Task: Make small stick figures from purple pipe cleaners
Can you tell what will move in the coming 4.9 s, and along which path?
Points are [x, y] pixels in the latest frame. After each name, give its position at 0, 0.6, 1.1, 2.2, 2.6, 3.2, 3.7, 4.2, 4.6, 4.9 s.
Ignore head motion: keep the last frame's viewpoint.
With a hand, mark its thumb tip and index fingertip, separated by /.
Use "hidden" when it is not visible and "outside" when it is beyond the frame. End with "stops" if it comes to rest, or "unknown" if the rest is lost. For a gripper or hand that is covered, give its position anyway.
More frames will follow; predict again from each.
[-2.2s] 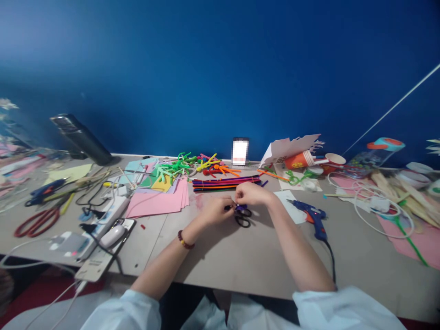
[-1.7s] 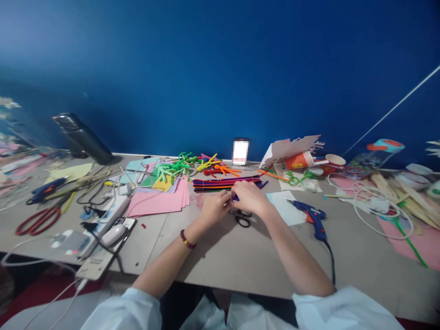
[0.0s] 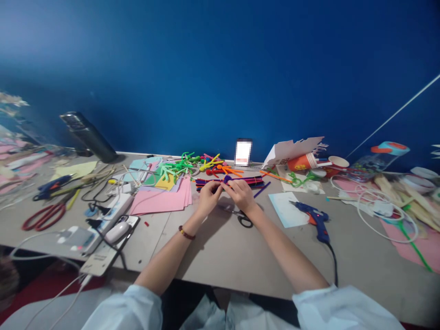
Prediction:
right hand: [227, 189]/[219, 185] [225, 190]/[220, 187] [227, 187]/[222, 185] [224, 185]/[223, 184] [225, 182]/[224, 183] [226, 183]/[224, 182] [225, 183]/[222, 184] [231, 176]/[225, 181] [226, 186]/[223, 183] [228, 185]/[227, 184]

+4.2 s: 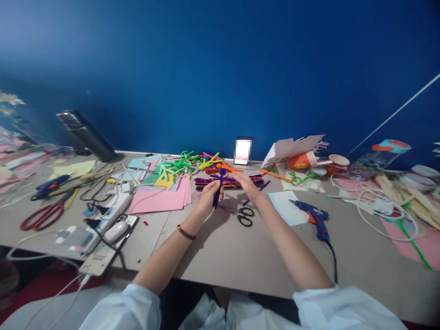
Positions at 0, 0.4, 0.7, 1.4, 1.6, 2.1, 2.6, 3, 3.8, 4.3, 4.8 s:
purple pipe cleaner stick figure: [220, 184] [223, 188] [226, 188] [227, 188] [227, 187] [222, 180] [221, 180] [225, 182] [227, 187] [230, 190] [232, 190]
purple pipe cleaner piece: [262, 188] [262, 188] [262, 188] [262, 188] [262, 188] [259, 190] [256, 192] [240, 197] [236, 193] stops
left hand: [222, 182]/[223, 188] [225, 185]/[224, 193] [225, 185]/[229, 191] [229, 187]/[230, 191] [229, 187]/[230, 191] [224, 182]/[223, 187] [222, 183]/[222, 187] [225, 185]/[222, 187] [227, 187]/[225, 191] [231, 190]/[228, 193] [231, 189]/[230, 196]
right hand: [230, 175]/[225, 180] [226, 185]/[222, 182] [228, 183]/[226, 183] [226, 185]/[227, 186] [229, 182]/[227, 181] [252, 193]/[245, 194] [246, 193]/[242, 194] [237, 194]/[232, 195] [237, 194]/[233, 203] stops

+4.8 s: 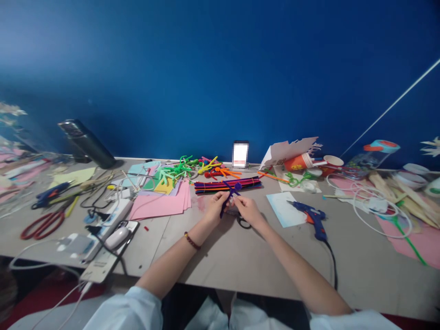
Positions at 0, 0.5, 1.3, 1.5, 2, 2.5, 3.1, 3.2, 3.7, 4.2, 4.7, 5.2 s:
purple pipe cleaner stick figure: [230, 193] [228, 193] [228, 194] [225, 191] [239, 207] [241, 211] [241, 211] [241, 209] [219, 202] [226, 193] [232, 198] [241, 214]
purple pipe cleaner piece: [236, 194] [239, 201] [240, 202] [241, 201] [238, 198] [242, 202] [242, 202] [242, 202] [253, 194] [241, 205] stops
left hand: [230, 192]/[229, 199] [228, 191]/[227, 198] [228, 191]/[226, 197] [225, 189]/[224, 196] [237, 203]/[233, 207] [241, 209]/[240, 213] [240, 210]/[239, 212] [238, 209]/[239, 211] [227, 195]/[224, 199] [227, 190]/[224, 196] [232, 196]/[229, 201] [242, 213]/[237, 217]
right hand: [234, 198]/[233, 207] [233, 198]/[229, 203] [233, 198]/[231, 206] [234, 197]/[232, 205] [240, 195]/[239, 197] [241, 196]/[240, 199] [237, 200]/[240, 201] [235, 199]/[239, 200] [226, 198]/[225, 200] [235, 201]/[233, 202] [241, 196]/[238, 199] [240, 198]/[239, 199]

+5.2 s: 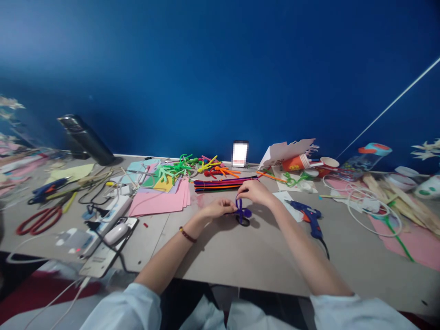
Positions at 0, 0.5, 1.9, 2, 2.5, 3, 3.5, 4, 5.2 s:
purple pipe cleaner stick figure: [239, 212] [234, 210] [227, 190] [226, 191] [225, 193] [225, 194] [232, 194] [235, 197] [236, 197]
purple pipe cleaner piece: [239, 202] hidden [241, 205] [241, 205] [242, 204] [242, 205] [242, 204] [243, 207] [250, 221]
left hand: [240, 210]/[236, 215] [234, 205]/[229, 210] [230, 191]/[224, 193] [229, 191]/[224, 193] [228, 190]/[226, 195] [228, 190]/[227, 194] [232, 192]/[233, 196] [236, 195]/[237, 199] [236, 195]/[236, 197]
right hand: [239, 196]/[237, 197] [231, 195]/[228, 196] [238, 202]/[233, 202] [237, 202]/[233, 202] [237, 201]/[233, 201] [237, 202]/[233, 202] [241, 196]/[244, 186] [240, 197]/[239, 194] [238, 199]/[237, 199]

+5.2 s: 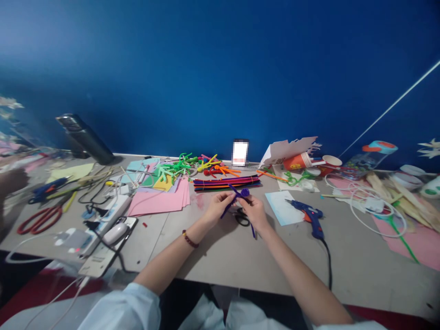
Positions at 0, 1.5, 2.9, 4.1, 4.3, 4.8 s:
purple pipe cleaner piece: [250, 221] [250, 221] [253, 225] [242, 203] [244, 204] [248, 219]

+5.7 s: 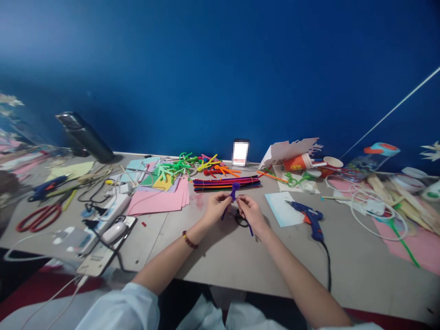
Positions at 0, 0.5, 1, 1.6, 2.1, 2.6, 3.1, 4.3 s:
purple pipe cleaner piece: [247, 223] [249, 224] [244, 207] [247, 219] [246, 221] [248, 223] hidden [251, 221]

